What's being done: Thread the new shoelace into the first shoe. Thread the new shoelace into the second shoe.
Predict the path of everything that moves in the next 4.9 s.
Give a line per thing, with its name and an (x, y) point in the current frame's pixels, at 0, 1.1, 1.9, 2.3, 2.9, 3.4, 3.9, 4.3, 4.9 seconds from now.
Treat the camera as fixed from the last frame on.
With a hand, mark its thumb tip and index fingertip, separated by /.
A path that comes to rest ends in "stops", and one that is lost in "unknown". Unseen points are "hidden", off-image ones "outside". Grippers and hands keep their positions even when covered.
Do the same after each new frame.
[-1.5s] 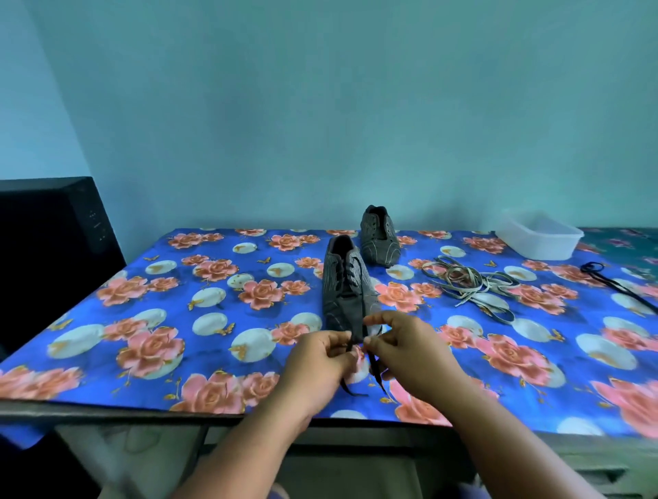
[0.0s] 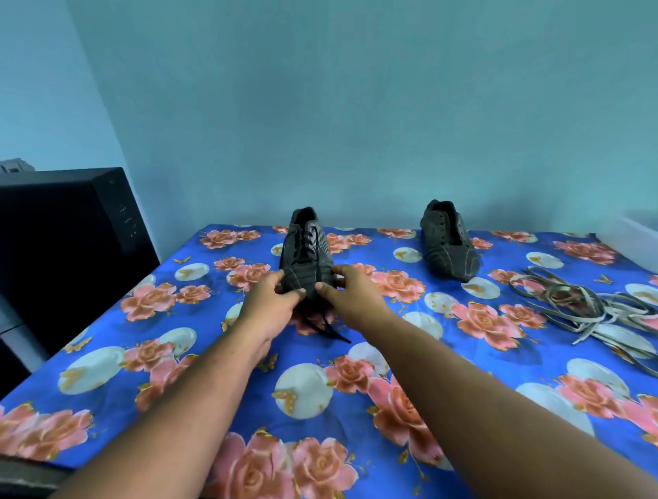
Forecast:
dark grey shoe: (448, 242) (455, 238) (458, 305) (471, 339) (465, 338) stops
left hand: (303, 289)/(303, 273) (456, 262)/(450, 255) (483, 357)/(473, 327) (540, 436)/(519, 390) outside outside outside (576, 414)/(582, 424) (460, 413)/(460, 432)
right hand: (318, 285)/(323, 274) (470, 270)/(463, 263) (481, 353)/(480, 358) (509, 424)/(508, 386) outside outside outside (617, 430)/(609, 428) (493, 426)/(501, 442)

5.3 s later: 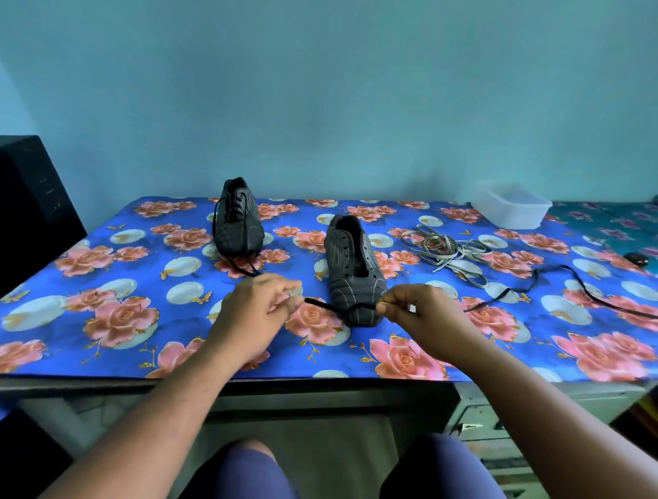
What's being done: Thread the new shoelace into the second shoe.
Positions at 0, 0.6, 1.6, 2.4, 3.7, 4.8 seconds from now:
black shoelace: (533, 280) (517, 282) (491, 330) (365, 307) (362, 310) (351, 301)
left hand: (302, 296)/(299, 289) (326, 303)/(317, 308) (306, 298)/(292, 297) (356, 303)/(350, 280) (380, 314)/(370, 310) (330, 295)/(319, 306)
right hand: (379, 307)/(381, 315) (375, 305)/(381, 318) (391, 306)/(393, 314) (380, 310)/(384, 322) (372, 315)/(375, 324) (414, 305)/(417, 315)

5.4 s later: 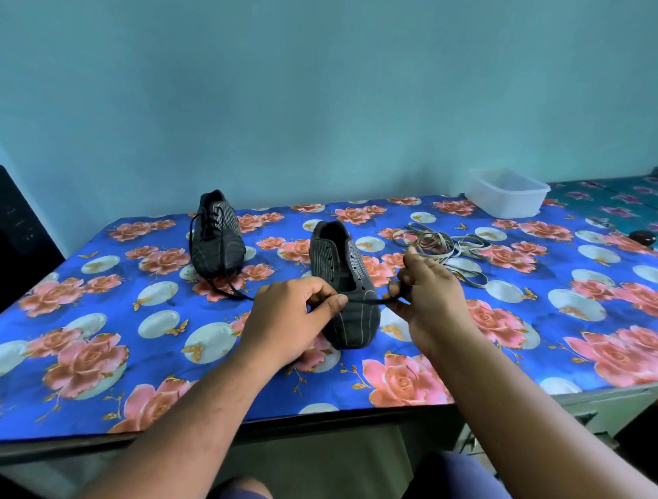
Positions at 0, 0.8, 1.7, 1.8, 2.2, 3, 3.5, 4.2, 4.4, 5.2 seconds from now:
dark grey shoe: (343, 284) (343, 284) (349, 281) (349, 282) (349, 282) (339, 281) (341, 278) (340, 281) (340, 285) (323, 282)
black shoelace: (355, 301) (362, 312) (351, 310) (352, 309) (352, 309) (348, 293) (393, 248) (390, 245) (395, 259) (278, 337)
left hand: (344, 295)/(335, 306) (350, 279)/(345, 292) (354, 287)/(353, 301) (353, 288)/(352, 302) (339, 275)/(345, 286) (370, 317)/(347, 268) (371, 321)/(347, 283) (371, 323)/(332, 264) (368, 321)/(334, 265) (274, 322)/(277, 317)
right hand: (408, 249)/(405, 268) (377, 280)/(375, 282) (370, 294)/(366, 290) (368, 295)/(365, 291) (368, 296)/(364, 288) (353, 263)/(346, 266) (468, 181)/(467, 182) (433, 205)/(428, 209) (429, 230)/(432, 227) (281, 340)/(282, 319)

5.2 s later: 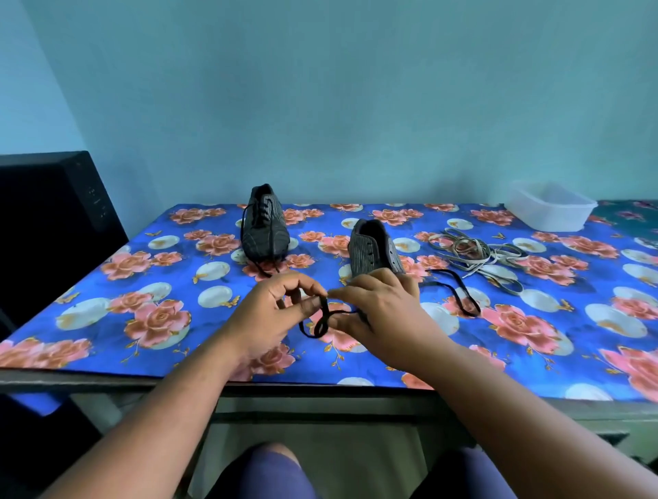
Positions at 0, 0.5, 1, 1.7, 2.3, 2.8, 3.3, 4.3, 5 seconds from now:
dark grey shoe: (374, 262) (374, 262) (374, 262) (379, 271) (381, 270) (383, 269) stops
black shoelace: (325, 314) (298, 322) (330, 365) (343, 364) (351, 356) (353, 353) (359, 345) (407, 251) (414, 232)
left hand: (322, 300)/(325, 296) (289, 253)/(302, 258) (341, 269)/(346, 250) (358, 278)/(364, 268) (363, 274)/(358, 279) (361, 269)/(360, 277) (368, 280)/(360, 281) (374, 285)/(364, 290) (376, 284)/(364, 288)
right hand: (329, 315)/(327, 300) (324, 342)/(331, 337) (357, 277)/(354, 273) (382, 271)/(380, 277) (379, 276)/(375, 274) (377, 277)/(373, 274) (372, 279)/(372, 278) (446, 223)/(440, 224) (438, 213)/(436, 216)

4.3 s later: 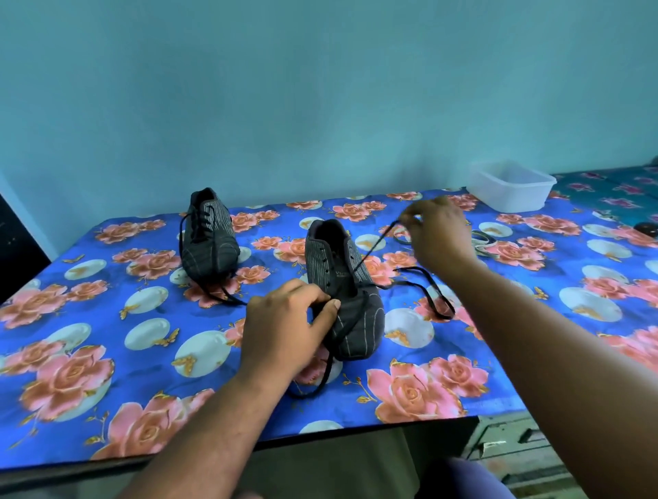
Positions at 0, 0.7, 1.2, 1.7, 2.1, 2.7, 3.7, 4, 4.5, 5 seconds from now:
black shoelace: (370, 252) (376, 230) (361, 284) (382, 280) (379, 280) (359, 252) (359, 274) (366, 266) (371, 254) (375, 259)
left hand: (335, 301)/(325, 307) (337, 299)/(325, 304) (349, 306)/(329, 304) (364, 325)/(330, 303) (362, 324)/(328, 305) (339, 294)/(329, 288) (324, 291)/(326, 293) (328, 294)/(330, 292) (340, 274)/(342, 268) (345, 249)/(335, 251)
right hand: (409, 218)/(404, 219) (400, 207)/(398, 211) (364, 287)/(364, 285) (376, 261)/(370, 259) (360, 246)/(361, 252) (363, 264)/(359, 262) (350, 262)/(342, 251) (367, 239)/(365, 242) (373, 260)/(400, 288) (376, 274)/(386, 291)

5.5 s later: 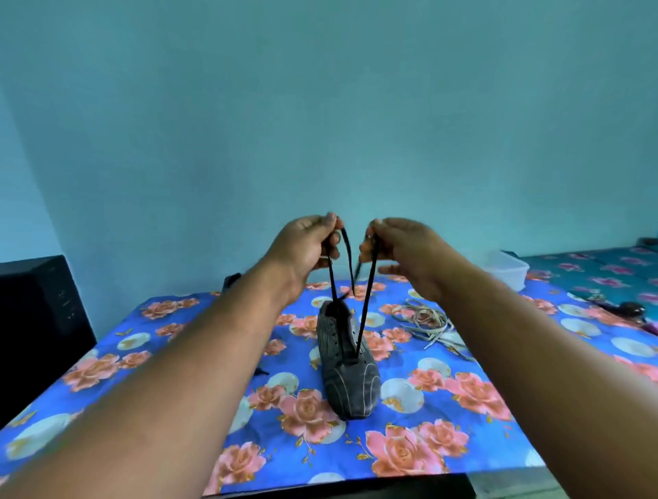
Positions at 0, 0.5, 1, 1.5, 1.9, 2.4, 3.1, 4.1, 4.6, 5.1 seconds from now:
black shoelace: (366, 300) (358, 251) (368, 293) (395, 424) (398, 401) (360, 272) (343, 253) (368, 435) (363, 437) (387, 385)
left hand: (333, 218)/(342, 229) (312, 87)/(327, 96) (308, 237)/(319, 244) (322, 433)/(354, 441) (344, 418)/(347, 418) (311, 129)/(325, 145) (304, 32)/(321, 68) (328, 367)/(338, 371) (334, 378)/(320, 369) (351, 387)/(344, 384)
right hand: (375, 223)/(370, 234) (351, 68)/(339, 92) (357, 160)/(349, 169) (375, 306)/(372, 316) (384, 269)/(380, 277) (379, 102)/(366, 119) (333, 39)/(333, 53) (338, 370)/(356, 361) (331, 369)/(353, 369) (376, 342)/(391, 355)

